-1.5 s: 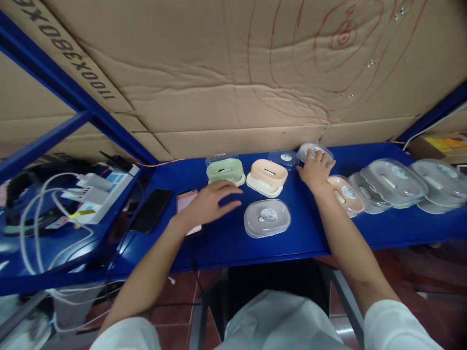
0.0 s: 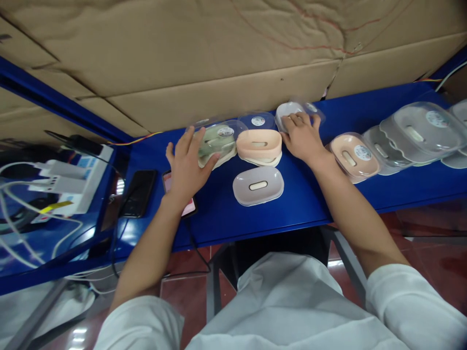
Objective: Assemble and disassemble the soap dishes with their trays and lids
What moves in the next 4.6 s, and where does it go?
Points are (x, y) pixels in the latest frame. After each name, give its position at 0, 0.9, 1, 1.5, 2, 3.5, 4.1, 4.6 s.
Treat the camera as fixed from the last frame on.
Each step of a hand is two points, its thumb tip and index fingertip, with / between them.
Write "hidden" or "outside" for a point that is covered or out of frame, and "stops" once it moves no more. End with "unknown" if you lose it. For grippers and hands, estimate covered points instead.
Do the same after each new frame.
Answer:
peach soap tray: (259, 144) (252, 145) (252, 143) (249, 133) (253, 145) (259, 148) stops
grey soap tray: (258, 186) (257, 179) (257, 178) (239, 152) (223, 135) (297, 103) stops
cream soap dish base: hidden (256, 192) (256, 192) (256, 192) (256, 192) (239, 175) (237, 172) (233, 174)
grey soap tray: (291, 116) (302, 127) stops
peach soap tray: (354, 157) (354, 157) (354, 157) (354, 157) (354, 157) (354, 157) (311, 166) (288, 124)
clear plastic lid: (221, 133) (236, 122) stops
clear plastic lid: (360, 153) (360, 153) (360, 153) (360, 153) (360, 153) (327, 140) (337, 148) (337, 148)
left hand: (219, 155)/(205, 130) (248, 193)/(253, 187) (248, 193)/(253, 186) (230, 172)/(234, 161) (217, 162)/(221, 147) (230, 191)/(232, 183) (223, 177)/(231, 175) (219, 166)/(224, 163)
right hand: (281, 131)/(282, 119) (255, 156)/(252, 144) (256, 152)/(253, 148) (269, 134)/(259, 126) (246, 161)/(241, 125) (338, 141)/(332, 131) (304, 188)/(306, 172) (293, 144)/(287, 134)

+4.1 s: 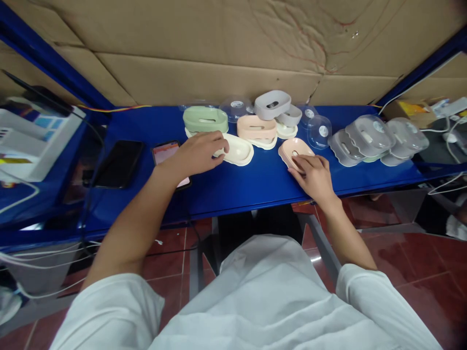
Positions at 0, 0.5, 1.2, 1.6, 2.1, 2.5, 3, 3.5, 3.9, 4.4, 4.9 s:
peach soap tray: (296, 156) (281, 114) (267, 112) stops
grey soap tray: (369, 137) (369, 137) (367, 132) (314, 107) (312, 107) (311, 106) (320, 112) stops
grey soap tray: (404, 137) (404, 137) (404, 137) (404, 137) (404, 137) (404, 137) (404, 137) (404, 137) (404, 137) (391, 101) (252, 73)
clear plastic lid: (374, 131) (374, 131) (371, 127) (317, 103) (292, 74) (240, 96) (240, 96) (240, 96) (240, 96) (240, 96) hidden
clear plastic lid: hidden hidden hidden (356, 144) (356, 144) (349, 143) (342, 142) (334, 115) stops
clear plastic lid: (409, 132) (409, 132) (409, 132) (409, 132) (409, 132) (409, 132) (409, 132) (409, 132) (409, 132) (400, 96) (295, 48)
left hand: (221, 153)/(228, 153) (221, 139)/(224, 139) (225, 143)/(226, 144) (223, 141)/(223, 143) (222, 141)/(224, 129) (226, 139)/(225, 121) (228, 141)/(223, 113) (220, 129)/(211, 100) (221, 130)/(211, 106) (244, 117)/(221, 68) (255, 75)/(249, 59)
right hand: (291, 169)/(292, 158) (286, 129)/(281, 121) (356, 141)/(381, 123) (312, 112)/(327, 100) (289, 92)/(293, 68) (311, 107)/(310, 97) (336, 143)/(348, 131) (340, 122)/(343, 113) (398, 125)/(442, 104) (377, 119)/(412, 86) (298, 53)/(293, 43)

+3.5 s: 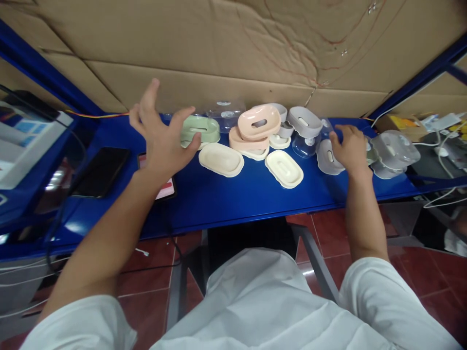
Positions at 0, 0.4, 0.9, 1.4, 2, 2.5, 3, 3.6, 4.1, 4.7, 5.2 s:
cream soap dish base: (284, 169) (284, 169) (284, 169) (284, 169) (284, 169) (284, 169) (284, 169) (270, 193) (256, 189) (230, 191) (228, 190)
grey soap tray: (330, 157) (330, 157) (330, 157) (330, 157) (330, 157) (330, 157) (330, 157) (330, 157) (336, 163) (307, 164) (303, 154)
grey soap tray: (395, 152) (395, 152) (382, 116) (242, 86) (232, 65) (269, 102) (277, 101) stops
cream soap dish base: hidden hidden hidden hidden (234, 78) (195, 104) (189, 107) stops
clear plastic lid: (306, 144) (306, 144) (306, 144) (306, 144) (306, 144) (306, 144) (306, 144) (304, 159) (272, 184) stops
clear plastic lid: (400, 147) (400, 147) (391, 112) (284, 63) hidden hidden hidden hidden hidden hidden hidden
left hand: (208, 140)/(198, 111) (209, 141)/(199, 117) (230, 129)/(206, 80) (243, 88)/(239, 73) (234, 59)/(231, 66) (192, 104)/(180, 95) (215, 152)/(202, 116) (268, 216)/(273, 208) (246, 212)/(253, 205) (224, 213)/(234, 209) (231, 202)/(235, 198)
right hand: (332, 135)/(335, 126) (389, 140)/(431, 121) (368, 133)/(400, 103) (285, 68)/(283, 59) (240, 61)/(237, 86) (281, 101)/(273, 96) (316, 129)/(319, 134) (296, 176)/(296, 162) (312, 169)/(319, 154) (311, 177)/(299, 170) (306, 162)/(303, 155)

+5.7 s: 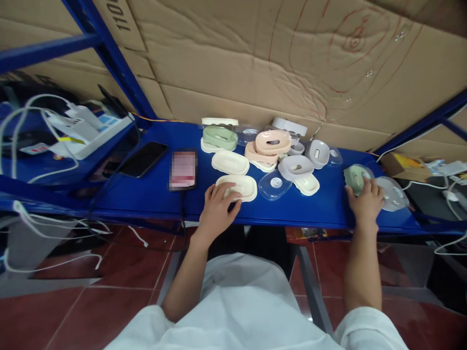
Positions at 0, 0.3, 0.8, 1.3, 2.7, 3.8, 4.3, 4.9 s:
grey soap tray: (317, 153) (317, 153) (317, 153) (317, 153) (289, 135) (269, 142) stops
green soap tray: (358, 178) (348, 182) (334, 188) (329, 183) (255, 171) stops
grey soap tray: (393, 194) (393, 194) (393, 194) (393, 194) (393, 194) (377, 187) (362, 180) (357, 177)
clear plastic lid: (363, 175) (354, 178) (336, 176) stops
clear plastic lid: (396, 193) (396, 193) (396, 193) (396, 193) (396, 193) (381, 184) (366, 177) (368, 170)
left hand: (239, 199)/(241, 197) (239, 200)/(241, 197) (239, 199)/(241, 197) (239, 199)/(241, 197) (243, 201)/(243, 187) (239, 199)/(242, 183) (189, 169)/(176, 150) (218, 189)/(215, 171)
right hand: (350, 185)/(364, 177) (350, 180)/(360, 178) (331, 180)/(333, 180) (333, 186)/(331, 182) (299, 156)/(293, 145) (375, 186)/(380, 180) (358, 183)/(371, 176) (364, 175)/(373, 166)

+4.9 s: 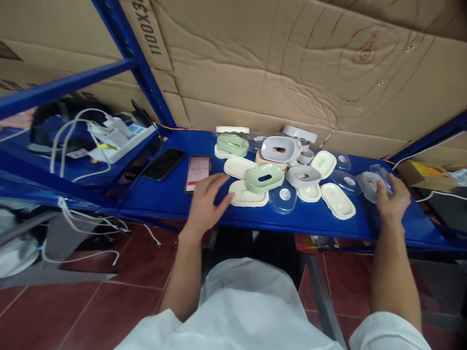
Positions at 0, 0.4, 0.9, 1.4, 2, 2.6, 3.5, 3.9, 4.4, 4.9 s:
cream soap dish base: (238, 167) (238, 167) (238, 167) (238, 167) (238, 167) (238, 167) (238, 167) (238, 167) (242, 169) (258, 203)
cream soap dish base: (248, 195) (248, 195) (249, 195) (251, 196) (251, 208) hidden hidden hidden hidden hidden
grey soap tray: (303, 176) (303, 176) (303, 176) (303, 176) (303, 176) (303, 176) (303, 176) (303, 176) (303, 176) (295, 183)
green soap tray: (264, 178) (264, 178) (264, 178) (264, 178) (268, 178) (250, 200) (253, 208) (271, 203) (386, 209) (388, 214)
grey soap tray: (370, 186) (369, 183) (368, 180) (333, 157) stops
cream soap dish base: (309, 193) (309, 193) (309, 193) (309, 193) (309, 193) (309, 193) (309, 193) (309, 193) (309, 193) (299, 207)
clear plastic lid: (283, 197) (283, 197) (283, 197) (283, 197) (283, 197) (283, 197) (257, 205) (275, 201) (389, 205) (393, 210)
left hand: (230, 193)/(228, 177) (252, 206)/(251, 190) (252, 205)/(253, 193) (252, 207)/(253, 195) (246, 220)/(252, 200) (249, 215)/(252, 203) (247, 221)/(245, 195) (249, 221)/(246, 193) (247, 193)/(246, 177) (252, 213)/(255, 194)

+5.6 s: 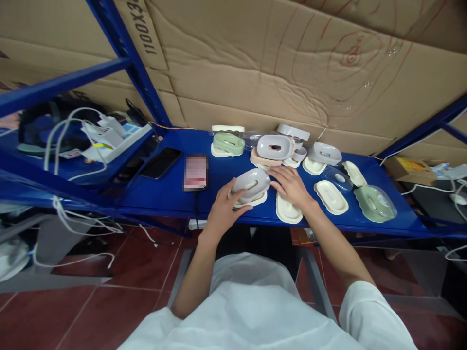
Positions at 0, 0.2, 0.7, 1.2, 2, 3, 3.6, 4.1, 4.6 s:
grey soap tray: (250, 185) (247, 186) (244, 194) (246, 198) (245, 197) (241, 199) (244, 205) stops
clear plastic lid: hidden hidden hidden hidden hidden (243, 187) (249, 199) stops
left hand: (250, 206)/(247, 192) (249, 207)/(244, 194) (248, 211)/(245, 191) (249, 212)/(249, 196) (247, 210)/(247, 197) (248, 209)/(238, 182) (248, 218)/(245, 188) (248, 218)/(245, 194) (248, 216)/(245, 190)
right hand: (269, 184)/(264, 173) (271, 195)/(266, 184) (259, 206)/(250, 198) (258, 210)/(249, 201) unknown

